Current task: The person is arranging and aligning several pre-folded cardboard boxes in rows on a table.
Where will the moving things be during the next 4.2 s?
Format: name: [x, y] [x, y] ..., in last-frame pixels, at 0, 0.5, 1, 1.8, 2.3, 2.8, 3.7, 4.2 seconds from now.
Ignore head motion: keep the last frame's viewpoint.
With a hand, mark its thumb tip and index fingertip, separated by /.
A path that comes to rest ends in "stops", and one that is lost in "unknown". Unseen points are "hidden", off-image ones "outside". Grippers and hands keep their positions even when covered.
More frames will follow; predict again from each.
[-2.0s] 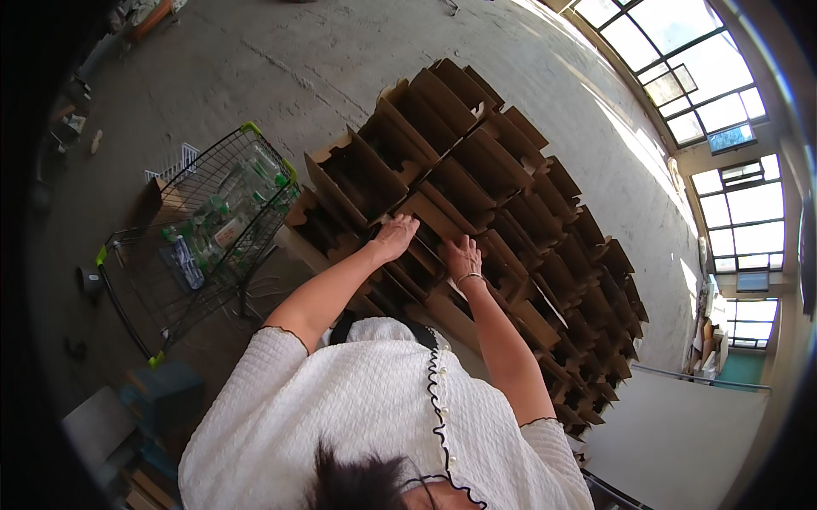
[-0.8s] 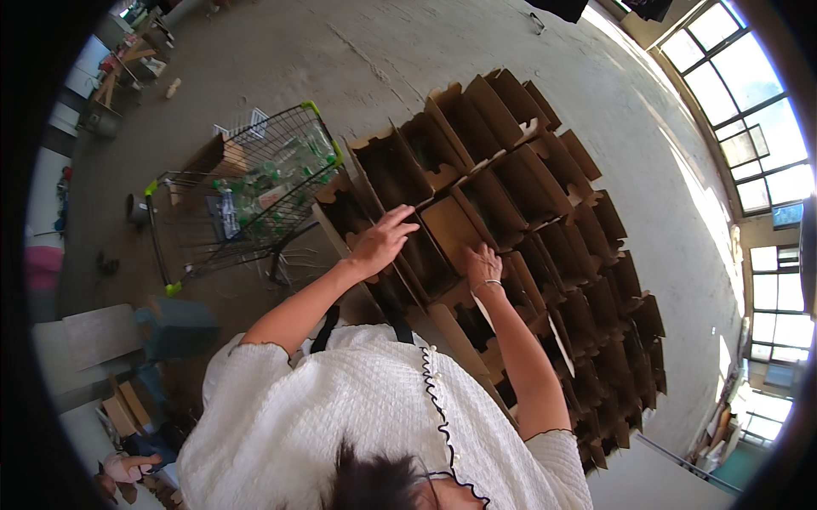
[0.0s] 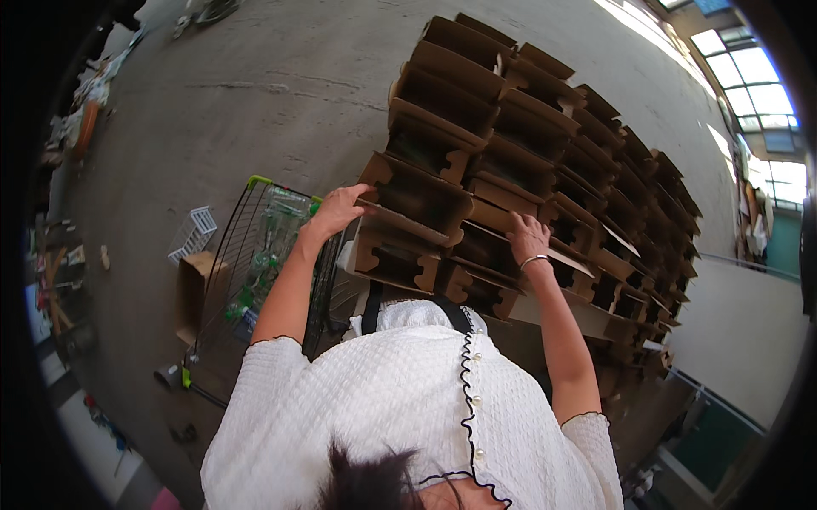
left hand: [369, 210]/[372, 188] [348, 225]/[365, 219] [369, 196]/[375, 135] [374, 195]/[379, 173] [389, 185]/[390, 126] [400, 159]/[399, 126] [416, 161]/[409, 153] [392, 126]/[395, 108]
right hand: [512, 236]/[513, 213] [446, 249]/[450, 207] [430, 245]/[444, 214] [444, 227]/[454, 220] [436, 189]/[455, 159] [448, 173]/[460, 171] [453, 154]/[452, 138] [441, 176]/[435, 161]

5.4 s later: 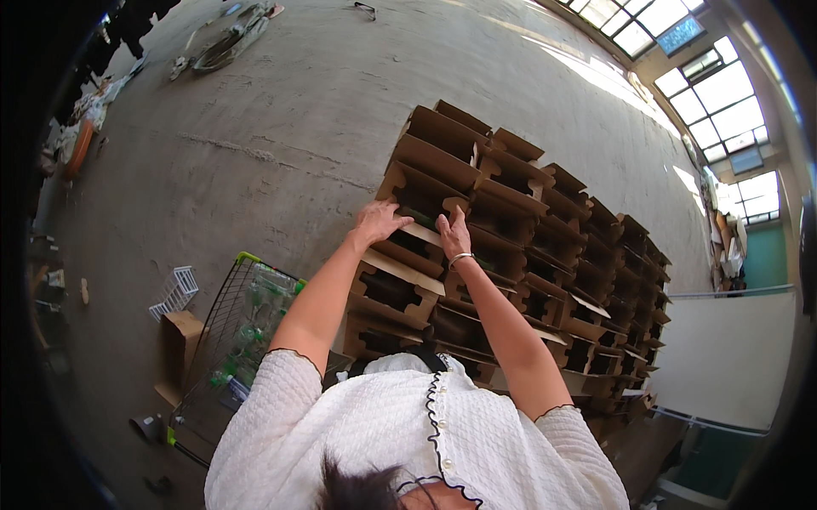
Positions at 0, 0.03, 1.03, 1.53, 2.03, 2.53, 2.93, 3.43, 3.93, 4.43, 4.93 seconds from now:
brown cardboard box: [442, 144] [442, 144] [442, 144] [442, 144] [451, 151] [452, 152] [445, 155] [447, 160] [436, 160] [438, 158] [450, 159]
left hand: [414, 221]/[397, 203] [416, 224]/[399, 204] [413, 204]/[398, 171] [415, 205]/[398, 174] [421, 207]/[399, 166] [427, 160]/[409, 136] [417, 155]/[406, 134] [439, 177]/[424, 152] [439, 181]/[422, 152] [442, 178]/[428, 150] [434, 170]/[424, 148]
right hand: [445, 216]/[461, 208] [443, 216]/[464, 207] [437, 252]/[450, 222] [463, 200]/[450, 177] [465, 182]/[477, 166] [466, 180]/[473, 178] [466, 178]/[472, 175] [463, 161]/[470, 155] [446, 165]/[446, 147] [445, 170]/[440, 152] [481, 287]/[476, 266]

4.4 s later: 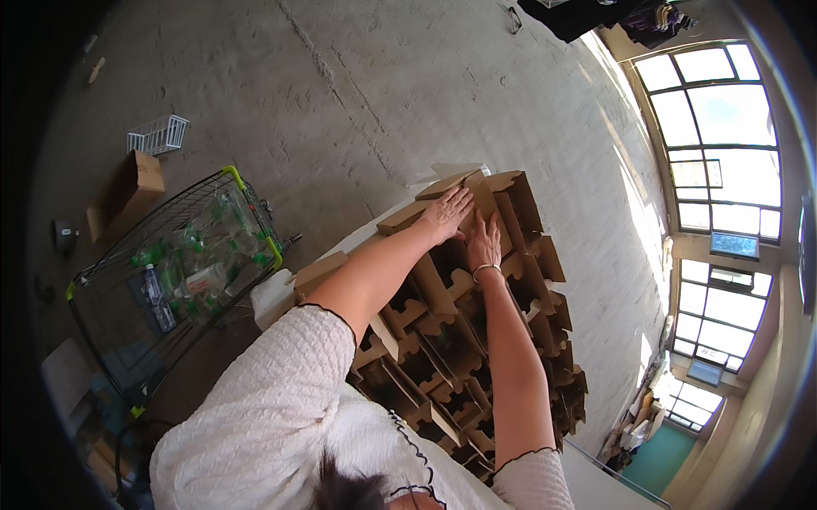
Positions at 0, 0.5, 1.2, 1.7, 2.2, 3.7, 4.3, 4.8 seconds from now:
brown cardboard box: [472, 214] [483, 225] stops
left hand: [463, 237]/[471, 201] [462, 225]/[469, 196] [317, 390]/[334, 391] [322, 394]/[344, 388] [350, 445]/[367, 443] [424, 450]/[431, 450] [433, 448]/[445, 441] [435, 442]/[442, 438]
right hand: [471, 230]/[479, 211] [428, 371]/[437, 353] [334, 438]/[336, 433] [336, 443]/[336, 437] [394, 467]/[400, 462] [454, 464]/[457, 462] [462, 447]/[466, 445] [463, 446]/[461, 439]

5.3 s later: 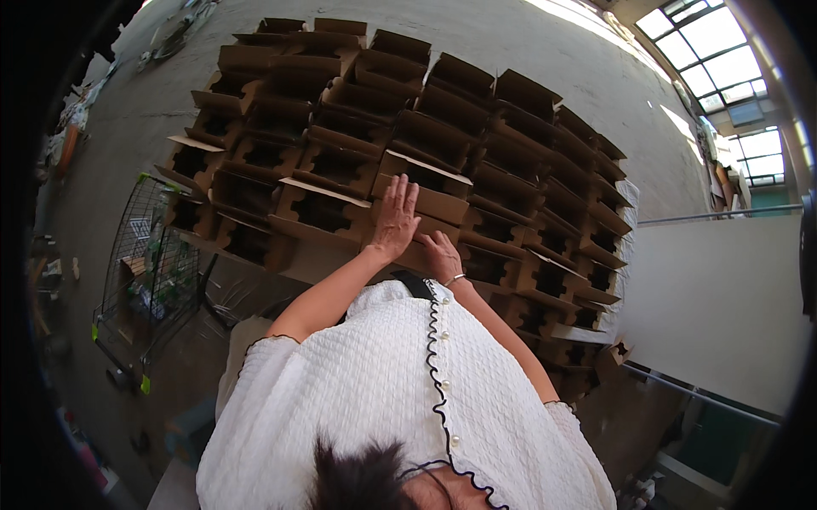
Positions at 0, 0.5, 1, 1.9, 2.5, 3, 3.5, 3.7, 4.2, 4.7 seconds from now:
left hand: [418, 216]/[416, 183] [416, 222]/[409, 190] [420, 217]/[412, 181] [405, 159]/[406, 113] [399, 160]/[402, 134] [400, 160]/[405, 138] [407, 166]/[420, 117] [411, 163]/[421, 115] [406, 162]/[407, 133] [412, 155]/[407, 115]
right hand: [427, 248]/[418, 236] [448, 200]/[455, 168] [435, 213]/[434, 190] [429, 219]/[431, 193] [433, 216]/[443, 170] [433, 215]/[437, 162] [430, 199]/[462, 150] [428, 199]/[456, 151] [426, 194]/[444, 154] [445, 170]/[453, 140]

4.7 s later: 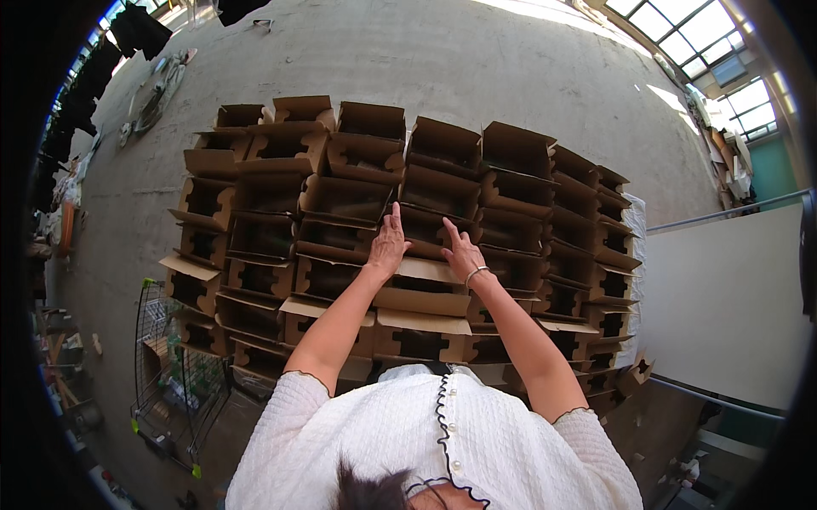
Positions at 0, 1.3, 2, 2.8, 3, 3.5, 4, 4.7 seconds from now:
left hand: [408, 242]/[394, 202] [421, 209]/[401, 182] [429, 232]/[420, 211] [431, 210]/[420, 171] [429, 208]/[425, 175] [420, 192]/[422, 175] [425, 184]/[415, 142] [429, 189]/[415, 159]
right hand: [444, 253]/[448, 219] [446, 247]/[437, 238] [460, 220]/[473, 196] [455, 221]/[464, 203] [458, 215]/[472, 198] [457, 210]/[458, 209] [458, 213]/[456, 187] [466, 173]/[483, 151]

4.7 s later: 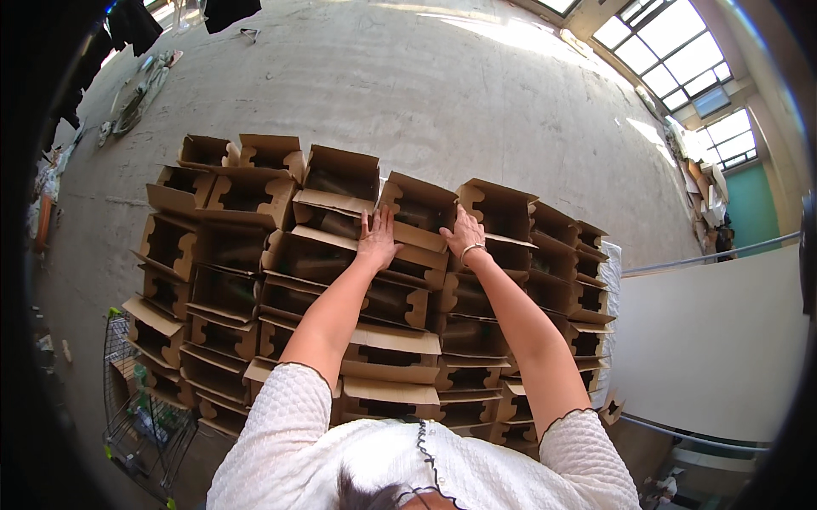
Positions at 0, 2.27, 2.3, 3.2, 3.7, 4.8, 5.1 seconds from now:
brown cardboard box: hidden [290, 394] [291, 393] [300, 410] stops
left hand: [401, 245]/[389, 211] [370, 395]/[360, 365] [369, 395]/[359, 365] [353, 398]/[351, 381] [446, 427]/[452, 418] [455, 372]/[461, 357] [447, 368]/[452, 353]
right hand: [441, 231]/[461, 206] [468, 338]/[468, 322] [472, 355]/[472, 340] [488, 429]/[488, 422] [483, 404]/[483, 390] [476, 377]/[478, 370] [475, 378]/[475, 372]

